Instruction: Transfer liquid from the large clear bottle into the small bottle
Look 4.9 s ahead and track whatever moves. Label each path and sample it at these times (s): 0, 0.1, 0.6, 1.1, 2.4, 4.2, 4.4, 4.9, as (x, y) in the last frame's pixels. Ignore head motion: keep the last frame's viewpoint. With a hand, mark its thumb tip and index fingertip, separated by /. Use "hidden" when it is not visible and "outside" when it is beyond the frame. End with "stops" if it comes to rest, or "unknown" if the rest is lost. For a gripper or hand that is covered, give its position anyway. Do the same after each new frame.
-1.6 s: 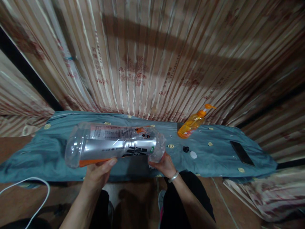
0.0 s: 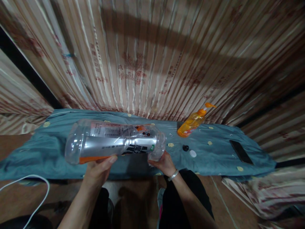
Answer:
large clear bottle with silver label: (113, 141) (114, 141) (113, 142) (112, 146) (111, 150) (116, 146) stops
left hand: (115, 152)/(114, 139) (115, 152)/(113, 139) (116, 154)/(114, 141) (114, 159)/(107, 140) (118, 161)/(114, 148) (119, 156)/(115, 144) stops
right hand: (149, 161)/(154, 147) (149, 161)/(154, 148) (149, 161)/(153, 149) (149, 161)/(153, 146) (149, 161)/(152, 152) (149, 162)/(150, 154) (149, 162)/(150, 155) (149, 161)/(151, 152)

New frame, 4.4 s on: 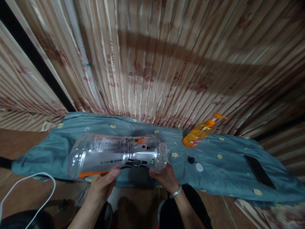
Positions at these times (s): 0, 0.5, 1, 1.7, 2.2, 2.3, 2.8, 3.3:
right hand: (151, 171)/(153, 164) (151, 171)/(153, 161) (152, 171)/(155, 157) (152, 172)/(157, 154) (152, 171)/(156, 158) stops

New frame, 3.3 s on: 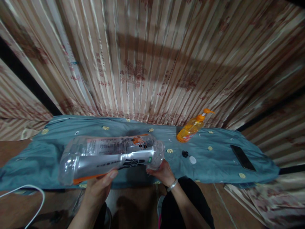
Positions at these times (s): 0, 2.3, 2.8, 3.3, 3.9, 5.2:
large clear bottle with silver label: (111, 156) (113, 156) (112, 157) (114, 155) (118, 154) (112, 158)
left hand: (116, 166)/(114, 152) (118, 166)/(118, 158) (118, 166)/(116, 156) (118, 165)/(116, 155) (119, 163)/(117, 154) (114, 168)/(115, 163)

